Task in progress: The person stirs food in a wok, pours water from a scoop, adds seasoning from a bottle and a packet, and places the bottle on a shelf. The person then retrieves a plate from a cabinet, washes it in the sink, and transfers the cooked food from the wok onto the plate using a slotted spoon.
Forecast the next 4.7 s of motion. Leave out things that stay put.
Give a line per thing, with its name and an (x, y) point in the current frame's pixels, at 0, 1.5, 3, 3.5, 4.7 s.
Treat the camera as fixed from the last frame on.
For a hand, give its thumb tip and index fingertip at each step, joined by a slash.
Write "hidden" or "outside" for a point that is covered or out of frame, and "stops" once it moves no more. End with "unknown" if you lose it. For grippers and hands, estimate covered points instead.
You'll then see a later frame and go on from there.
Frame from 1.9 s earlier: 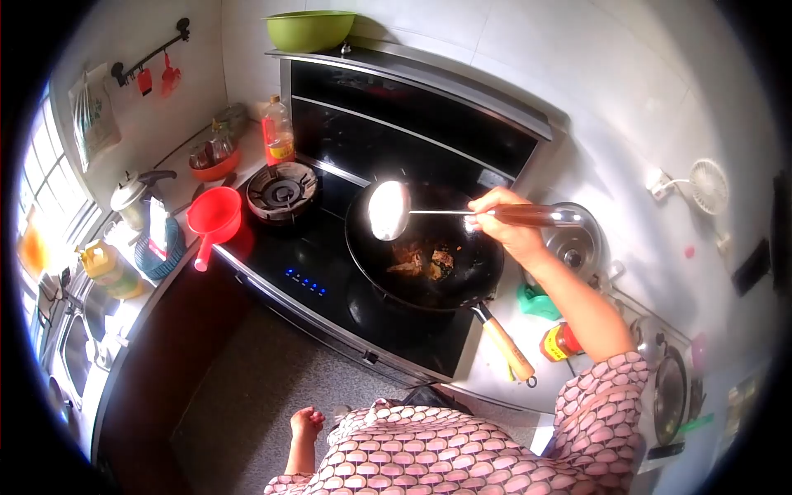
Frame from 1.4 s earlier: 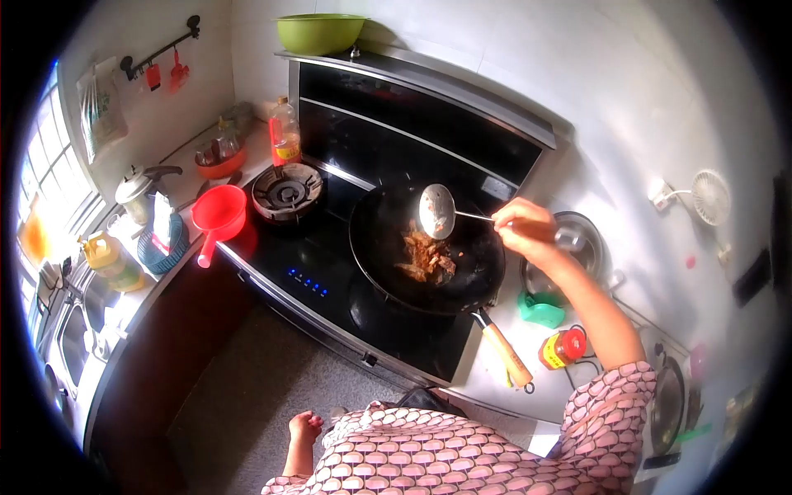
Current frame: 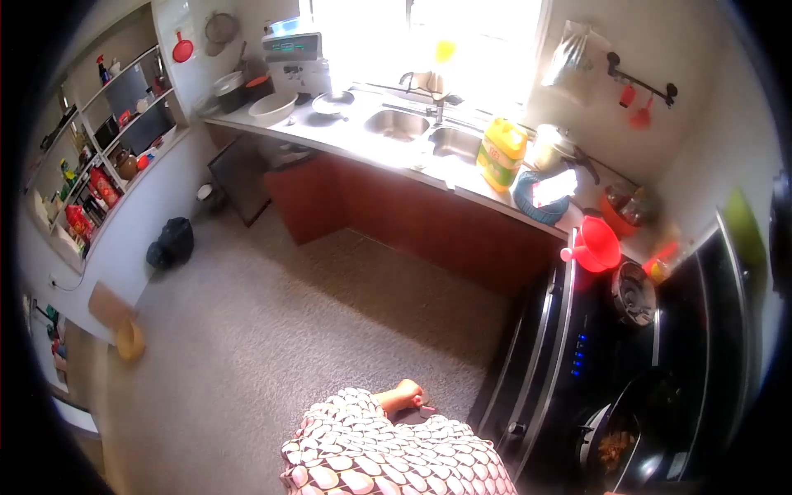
red plastic water scoop: (595, 245) (595, 245) (659, 421) (657, 302) (697, 397)
left hand: (423, 392)/(422, 395) (584, 250)/(576, 253) (622, 374)/(629, 373) (601, 281)/(609, 277) (686, 375)/(686, 368)

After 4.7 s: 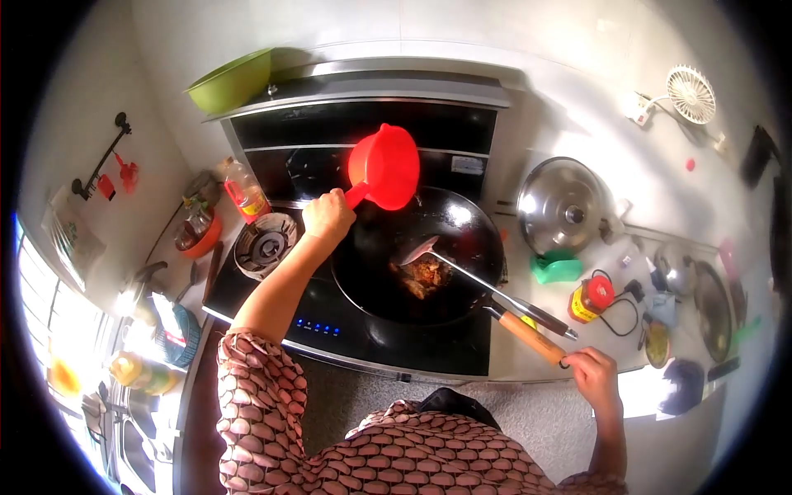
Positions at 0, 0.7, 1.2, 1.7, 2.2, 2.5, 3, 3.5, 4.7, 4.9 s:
red plastic water scoop: (382, 170) (344, 179) (359, 235) (390, 217) (275, 224) (236, 292) (215, 295) stops
left hand: (342, 206)/(336, 205) (293, 233)/(287, 231) (280, 290)/(275, 266) (313, 273)/(312, 256) (217, 308)/(221, 301) (206, 357)/(211, 356) (217, 333)/(219, 337) (215, 389)/(226, 391) outside outside
right hand: (578, 364)/(572, 361) (566, 368)/(560, 365) (548, 360)/(541, 357) (561, 369)/(557, 366) (530, 369)/(522, 368) (453, 390)/(445, 390) (412, 400)/(403, 398) (407, 411)/(398, 409) outside unknown

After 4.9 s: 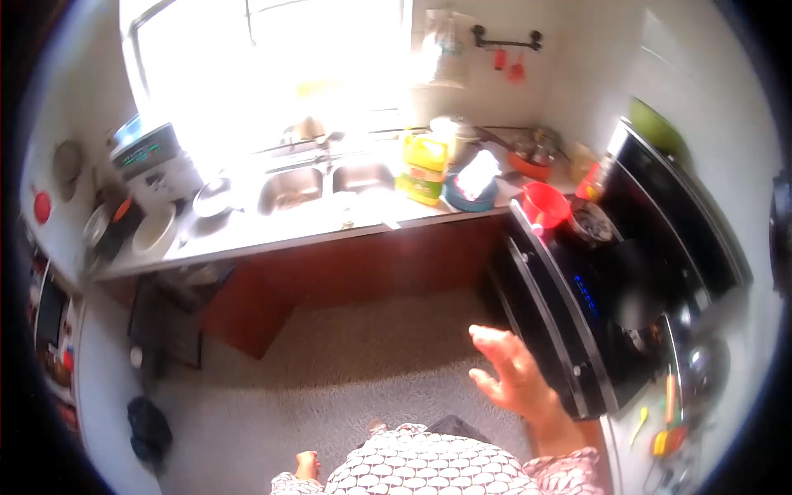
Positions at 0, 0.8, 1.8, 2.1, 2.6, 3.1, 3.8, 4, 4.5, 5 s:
metal slotted spoon: (674, 349) (674, 349) (674, 349) (674, 349) (674, 349) (674, 349) (674, 349) (674, 349) (672, 349) (698, 346)
stove control knob: (579, 370) (579, 370) (579, 370) (579, 370) (579, 369) (580, 369) (577, 370) (581, 369) (597, 363) (597, 363)
left hand: (316, 450)/(317, 453) (363, 393)/(362, 395) (421, 368)/(422, 367) (442, 368)/(443, 366) (378, 381)/(378, 382) (405, 359)/(403, 359) (379, 384)/(380, 384) (387, 376)/(387, 376) (424, 365)/(424, 367) (432, 368)/(431, 371)
right hand: (477, 376)/(475, 346) (564, 382)/(570, 367) (511, 448)/(508, 453) (540, 414)/(537, 419) (577, 363)/(569, 366) (578, 363)/(572, 367) (577, 362)/(570, 368) (580, 364)/(571, 369) (683, 380)/(695, 366) (710, 390)/(715, 377)

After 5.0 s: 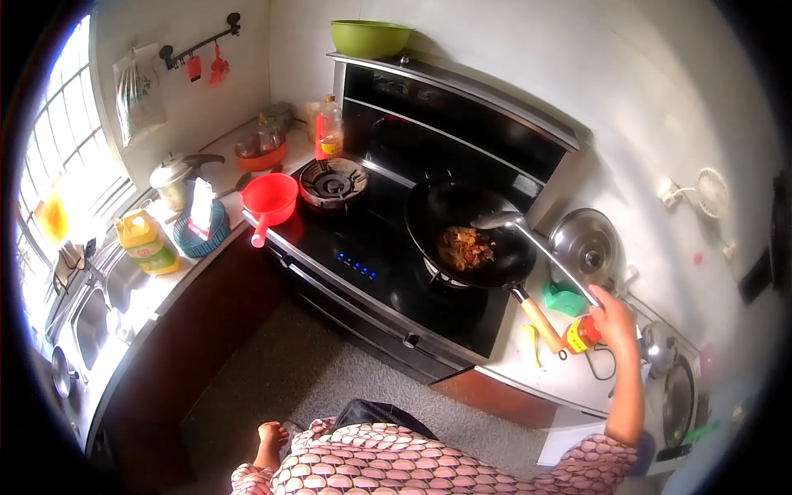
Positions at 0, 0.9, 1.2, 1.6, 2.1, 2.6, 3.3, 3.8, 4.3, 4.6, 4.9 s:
metal slotted spoon: (544, 251) (524, 255) (513, 264) (523, 263) (519, 265) (509, 270) (514, 264) (538, 246) (555, 265) (535, 264) (536, 250)
left hand: (274, 422)/(276, 424) (272, 435)/(273, 433) (274, 425)/(275, 424) (273, 424)/(274, 421) (273, 431)/(275, 429) (276, 419)/(277, 416) (277, 425)/(277, 422) (275, 432)/(276, 430) (298, 412)/(296, 412) (296, 403)/(294, 400) (296, 360)/(293, 362)
right hand: (595, 308)/(593, 287) (561, 298)/(555, 293) (559, 307)/(550, 304) (560, 308)/(553, 299) (565, 315)/(555, 309) (552, 314)/(542, 313) (545, 304)/(540, 295) (578, 303)/(583, 279) (602, 250)/(595, 243) (574, 227)/(566, 223) (581, 217)/(569, 210)

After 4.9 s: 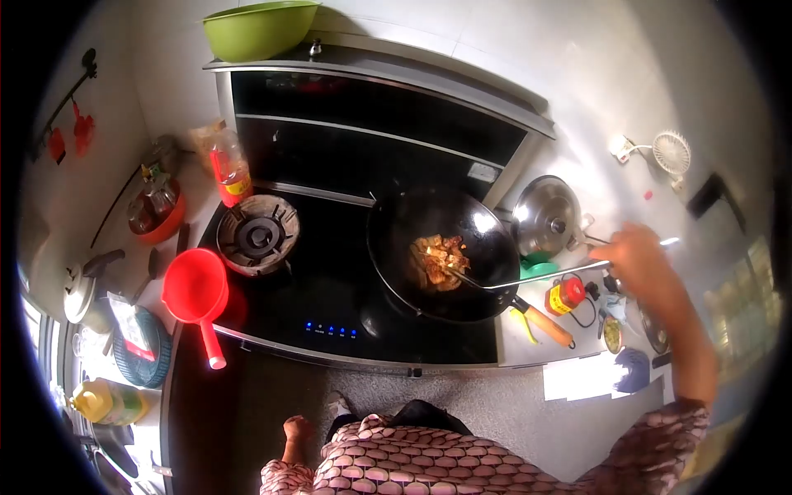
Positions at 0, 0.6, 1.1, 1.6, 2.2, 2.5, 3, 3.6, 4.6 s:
metal slotted spoon: (544, 276) (520, 270) (519, 284) (512, 279) (522, 262) (522, 261) (494, 272) (497, 267) (485, 289)
left hand: (308, 429)/(306, 432) (335, 431)/(332, 429) (333, 440)/(329, 437) (325, 430)/(320, 430) (329, 432)/(327, 433) (329, 432)/(327, 429) (325, 432)/(324, 429) (332, 430)/(331, 428) (340, 417)/(334, 415)
right hand: (614, 265)/(600, 257) (596, 290)/(587, 275) (602, 299)/(593, 284) (595, 306)/(589, 289) (601, 303)/(594, 287) (587, 305)/(580, 294) (549, 310)/(542, 304) (547, 320)/(540, 313) (496, 387)/(492, 372)

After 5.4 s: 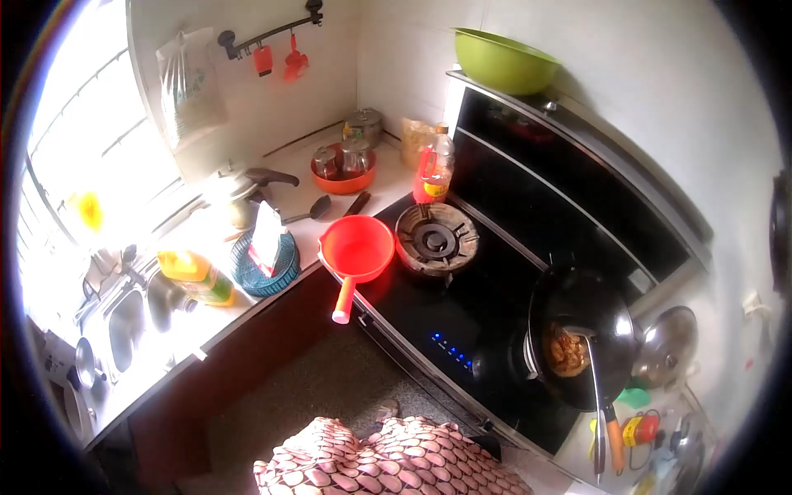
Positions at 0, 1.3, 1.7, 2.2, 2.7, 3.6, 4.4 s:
seasoning bottle with red and yellow label: (433, 167) (433, 167) (433, 167) (433, 167) (433, 167) (436, 176) (459, 161)
left hand: (341, 414)/(353, 419) (344, 424)/(352, 411) (357, 414)/(362, 405) (404, 422)/(399, 414) (408, 390)/(406, 385) (436, 155)/(434, 155) (445, 135)/(447, 132)
right hand: (510, 441)/(509, 438) (486, 432)/(486, 430) (470, 460)/(469, 458) (487, 469)/(483, 468) (527, 444)/(523, 445) (451, 475)/(450, 474) (440, 462)/(440, 461)

